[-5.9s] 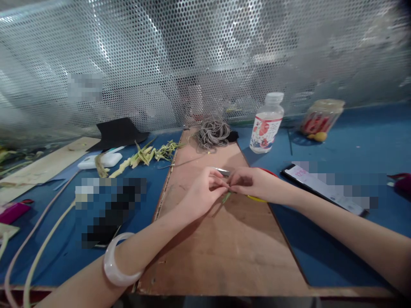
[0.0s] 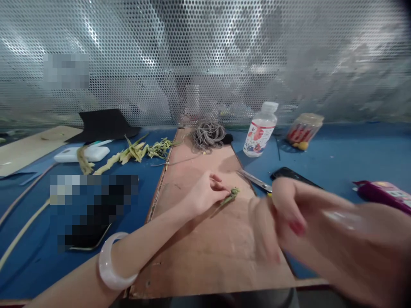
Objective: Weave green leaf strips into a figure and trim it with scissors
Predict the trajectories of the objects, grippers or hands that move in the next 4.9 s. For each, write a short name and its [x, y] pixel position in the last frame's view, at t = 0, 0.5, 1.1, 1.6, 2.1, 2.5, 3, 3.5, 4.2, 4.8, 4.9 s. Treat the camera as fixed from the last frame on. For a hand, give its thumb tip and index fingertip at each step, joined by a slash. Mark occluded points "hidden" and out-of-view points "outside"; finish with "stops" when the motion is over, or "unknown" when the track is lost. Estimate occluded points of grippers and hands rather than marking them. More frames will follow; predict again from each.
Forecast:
small woven green leaf figure: [232, 194] [229, 196] [230, 195] [228, 190] stops

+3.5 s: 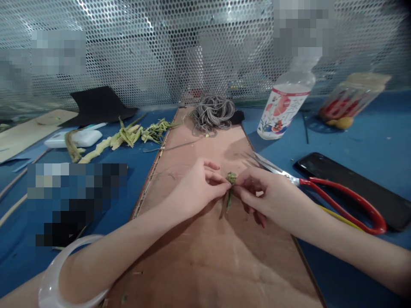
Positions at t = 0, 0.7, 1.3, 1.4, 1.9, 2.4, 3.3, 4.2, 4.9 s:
left hand: [233, 184]/[218, 170] [232, 183]/[219, 170] [233, 185]/[221, 170] [232, 184]/[222, 170] [231, 184]/[223, 171] [232, 185]/[224, 170] [231, 186]/[224, 172] [231, 186]/[224, 171] [228, 172]/[225, 172]

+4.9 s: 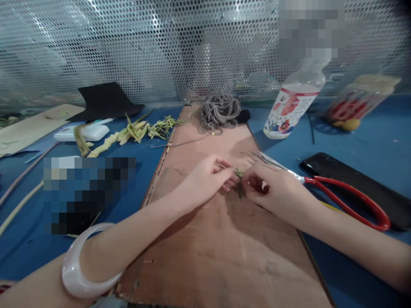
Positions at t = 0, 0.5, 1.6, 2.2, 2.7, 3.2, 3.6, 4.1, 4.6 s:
small woven green leaf figure: [240, 177] [238, 177] [238, 182] [237, 181] [239, 184] [238, 183] [244, 182] [241, 185] [240, 190]
left hand: [236, 169]/[232, 168] [241, 184]/[234, 177] [237, 187]/[237, 187] [235, 187]/[236, 186] [234, 183]/[238, 184] [234, 186]/[251, 180] [244, 183]/[246, 184] [243, 181]/[246, 184] [244, 183]/[245, 192]
right hand: [251, 186]/[247, 188] [249, 184]/[247, 186] [249, 188]/[247, 190] [247, 186]/[244, 188] [250, 187]/[247, 189] [252, 190]/[250, 189] [246, 185]/[251, 184] [246, 179]/[248, 181] [255, 187]/[248, 183]

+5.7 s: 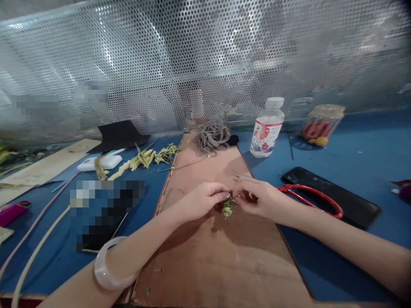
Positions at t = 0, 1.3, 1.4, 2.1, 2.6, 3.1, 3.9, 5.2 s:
small woven green leaf figure: [228, 207] [231, 203] [231, 203] [230, 204] [230, 204] [231, 205] [235, 205] [236, 203]
left hand: [231, 196]/[234, 202] [229, 195]/[228, 193] [229, 195]/[229, 193] [230, 195]/[229, 194] [229, 195]/[229, 194] [229, 196]/[230, 195] stops

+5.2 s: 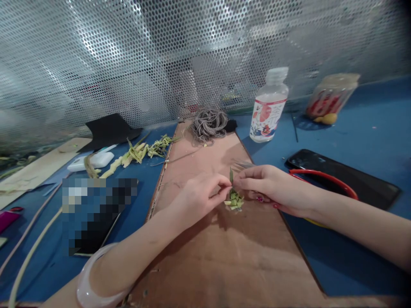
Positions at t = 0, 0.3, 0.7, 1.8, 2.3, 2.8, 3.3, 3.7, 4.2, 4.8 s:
left hand: [226, 190]/[229, 189] [228, 192]/[229, 190] [228, 192]/[230, 191] [230, 186]/[229, 185] [230, 184]/[229, 183] stops
right hand: [235, 185]/[239, 191] [236, 185]/[241, 191] [237, 188]/[244, 193] [236, 184]/[238, 189] [239, 185]/[236, 187] stops

